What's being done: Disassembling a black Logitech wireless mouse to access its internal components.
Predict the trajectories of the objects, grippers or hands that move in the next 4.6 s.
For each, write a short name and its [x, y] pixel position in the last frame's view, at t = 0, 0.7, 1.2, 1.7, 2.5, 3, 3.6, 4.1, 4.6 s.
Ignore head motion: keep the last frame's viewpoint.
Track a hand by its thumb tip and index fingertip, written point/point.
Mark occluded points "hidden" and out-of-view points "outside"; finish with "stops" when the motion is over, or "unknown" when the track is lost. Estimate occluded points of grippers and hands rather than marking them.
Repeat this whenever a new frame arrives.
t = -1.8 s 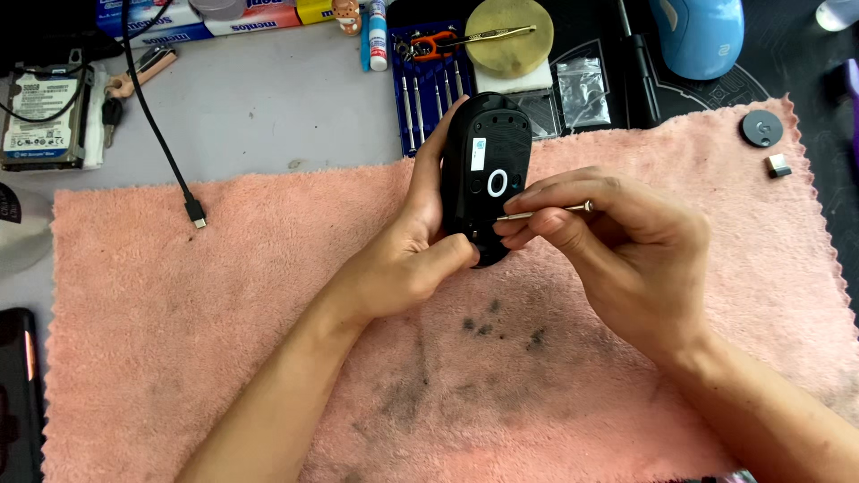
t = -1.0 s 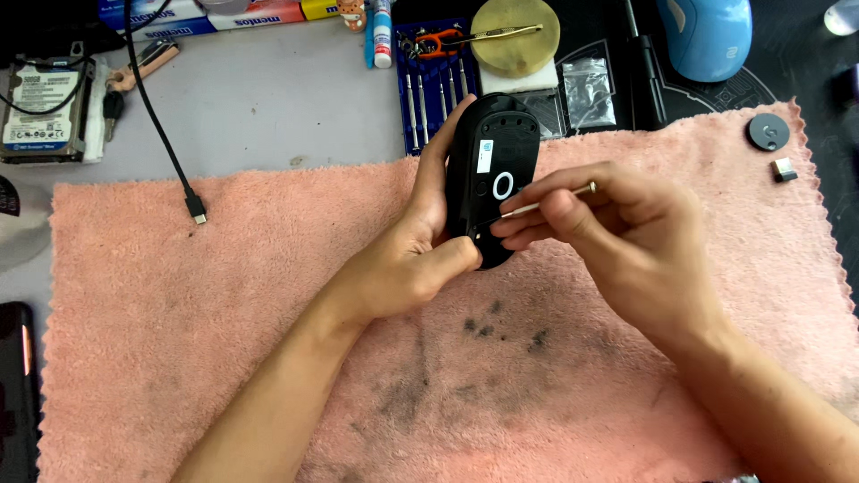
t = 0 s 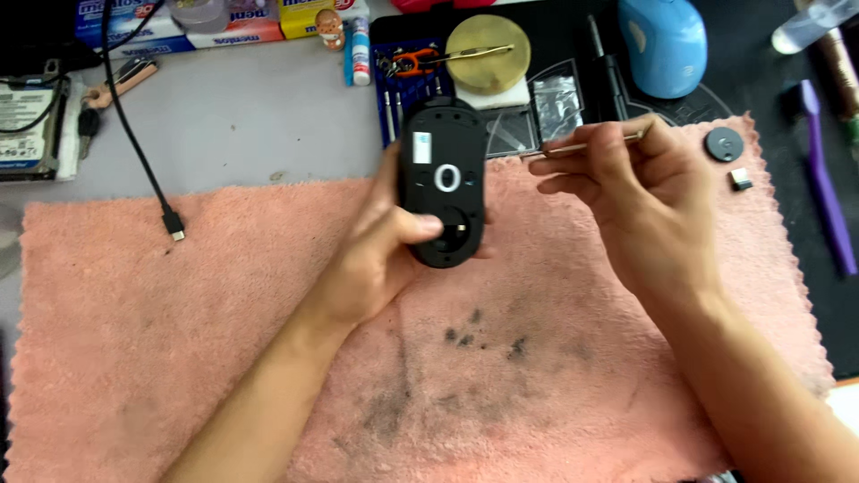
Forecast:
black wireless mouse: [443, 181] [409, 171] [392, 167] [390, 169] [392, 168] [397, 168] [427, 195] [479, 213] [478, 211]
small silver precision screwdriver: [580, 146] [553, 99] [535, 101] [524, 111] [524, 136] [511, 141] [591, 101] [590, 163] [577, 162]
left hand: [436, 226]/[441, 129] [377, 188]/[416, 123] [356, 174]/[401, 124] [356, 174]/[396, 130] [350, 169]/[406, 125] [354, 168]/[410, 123] [387, 160]/[461, 127] [462, 208]/[478, 120] [462, 207]/[471, 120]
right hand: [602, 128]/[580, 145] [572, 78]/[559, 95] [562, 58]/[555, 97] [536, 74]/[531, 104] [536, 89]/[540, 132] [511, 89]/[512, 138] [592, 60]/[567, 114] [571, 152]/[591, 155] [550, 156]/[573, 152]

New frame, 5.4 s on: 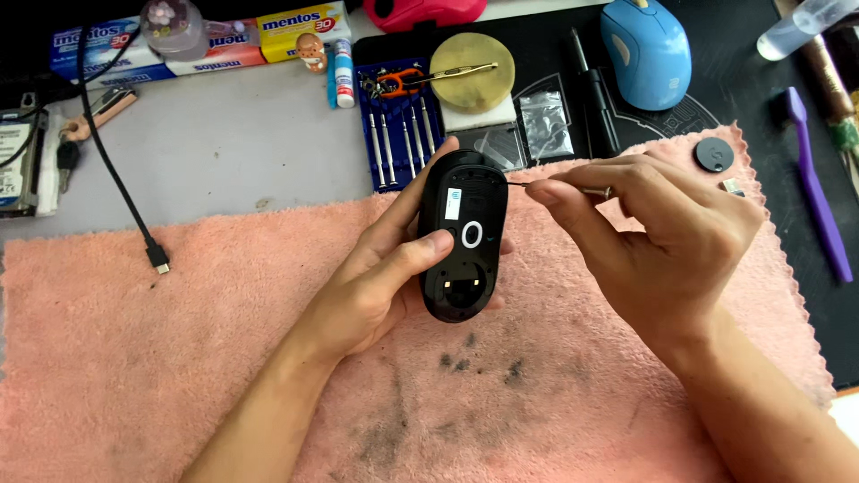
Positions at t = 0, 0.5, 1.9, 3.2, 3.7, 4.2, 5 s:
black wireless mouse: [463, 236] [464, 234] [480, 243] [419, 223] [413, 222] [400, 218] [478, 266]
small silver precision screwdriver: [558, 188] [542, 179] [570, 193] [582, 199] [524, 234] [489, 177] [570, 199]
left hand: [448, 236]/[451, 139] [451, 236]/[447, 137] [485, 273]/[468, 151] [385, 215]/[436, 176] [382, 215]/[419, 174] [361, 210]/[395, 150] [458, 232]/[466, 161]
right hand: [533, 169]/[563, 188] [551, 172]/[534, 173] [546, 184]/[542, 180] [585, 203]/[560, 164] [506, 257]/[503, 251] [470, 157]/[464, 158] [539, 201]/[545, 193]

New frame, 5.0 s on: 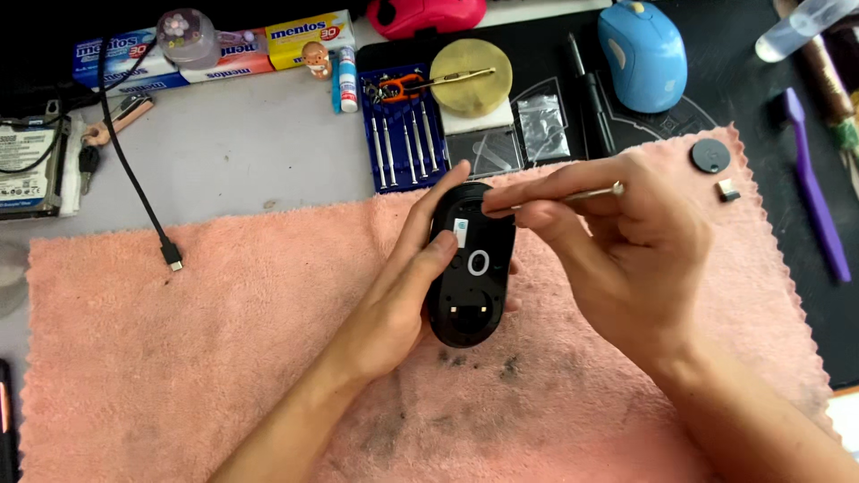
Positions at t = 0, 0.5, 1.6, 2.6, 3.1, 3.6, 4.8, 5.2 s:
black wireless mouse: [472, 264] [472, 269] [474, 270] [477, 270] [474, 264] [458, 257] [391, 227] [422, 251]
small silver precision screwdriver: [557, 200] [532, 207] [531, 216] [548, 203] [607, 180] [603, 175] hidden [532, 294]
left hand: [451, 231]/[462, 164] [453, 242]/[469, 169] [456, 243]/[465, 167] [466, 250]/[467, 170] [500, 297]/[505, 229] [479, 289]/[481, 211] [357, 201]/[395, 169] [422, 271]/[413, 161]
right hand: [528, 202]/[534, 194] [497, 209]/[511, 203] [490, 209]/[493, 200] [541, 201]/[506, 177] [581, 178]/[538, 176] [573, 182]/[539, 165] [477, 170]/[466, 153] [512, 298]/[493, 270]

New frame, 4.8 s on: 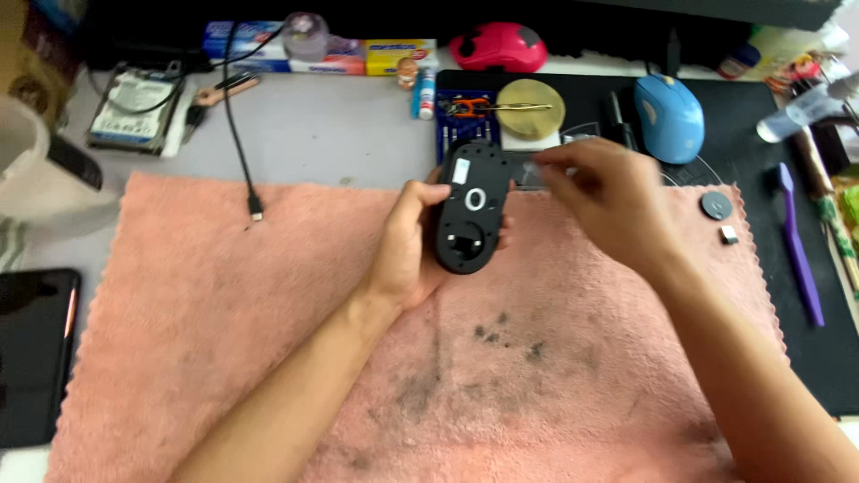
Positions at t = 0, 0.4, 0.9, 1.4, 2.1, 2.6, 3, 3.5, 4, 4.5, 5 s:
black wireless mouse: [472, 205] [497, 227] [515, 245] [523, 242] [527, 244] [536, 236] [541, 242] [539, 246] [535, 239] [536, 224] [527, 223]
left hand: [454, 178]/[483, 161] [508, 234]/[495, 159] [535, 276]/[525, 182] [537, 277]/[529, 182] [537, 277]/[531, 189] [533, 279]/[511, 191] [537, 286]/[530, 203] [538, 287]/[531, 207] [534, 277]/[525, 202] [518, 252]/[509, 168] [483, 205]/[492, 215]
right hand: [539, 177]/[533, 162] [564, 278]/[548, 255] [534, 298]/[544, 182] [542, 296]/[549, 192] [536, 304]/[561, 196] [561, 291]/[592, 183] [567, 291]/[578, 206] [572, 297]/[583, 201] [577, 290]/[588, 204] [607, 245]/[573, 204] [603, 242]/[554, 217]

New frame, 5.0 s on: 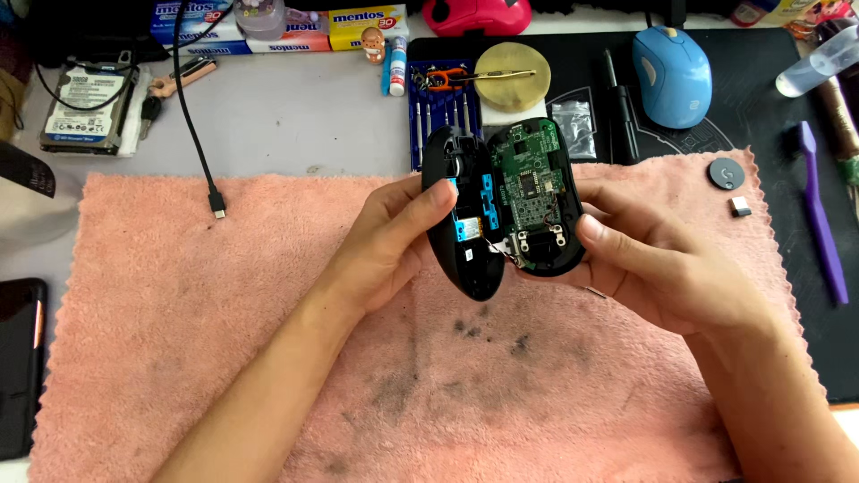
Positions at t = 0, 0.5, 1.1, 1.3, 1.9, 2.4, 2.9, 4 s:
black wireless mouse: [501, 208] [484, 211] [479, 253] [479, 260] [470, 267] [477, 264] [471, 254] [496, 211]
left hand: [449, 189]/[463, 199] [434, 160]/[497, 167] [461, 177]/[500, 218] [464, 180]/[507, 243] [458, 184]/[497, 234] [461, 184]/[517, 224] [444, 162]/[498, 214] [447, 169]/[501, 158]
right hand: [585, 226]/[532, 198] [546, 247]/[521, 201] [534, 326]/[524, 268] [520, 341]/[502, 291] [502, 351]/[471, 306] [499, 351]/[491, 313] [494, 348]/[493, 313] [514, 281]/[587, 147]

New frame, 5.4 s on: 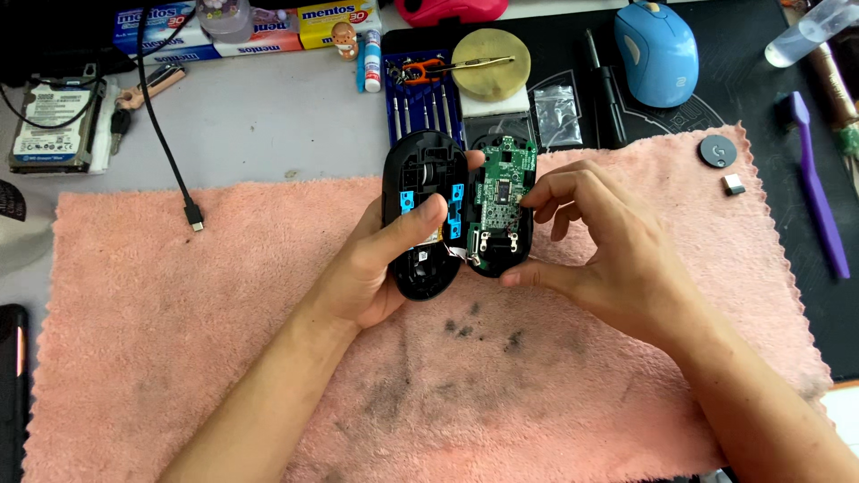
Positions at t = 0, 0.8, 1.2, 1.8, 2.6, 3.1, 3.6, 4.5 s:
left hand: [443, 203]/[479, 157] [455, 220]/[489, 167] [454, 219]/[489, 171] [453, 218]/[487, 167] [460, 218]/[490, 167] [458, 220]/[490, 165] [463, 227]/[494, 168] [441, 204]/[477, 160]
right hand: [504, 282]/[532, 210] [498, 292]/[510, 216] [500, 285]/[508, 223] [495, 290]/[505, 221] [500, 278]/[524, 194] [494, 282]/[500, 217] [494, 275]/[501, 234] [530, 297]/[555, 264]

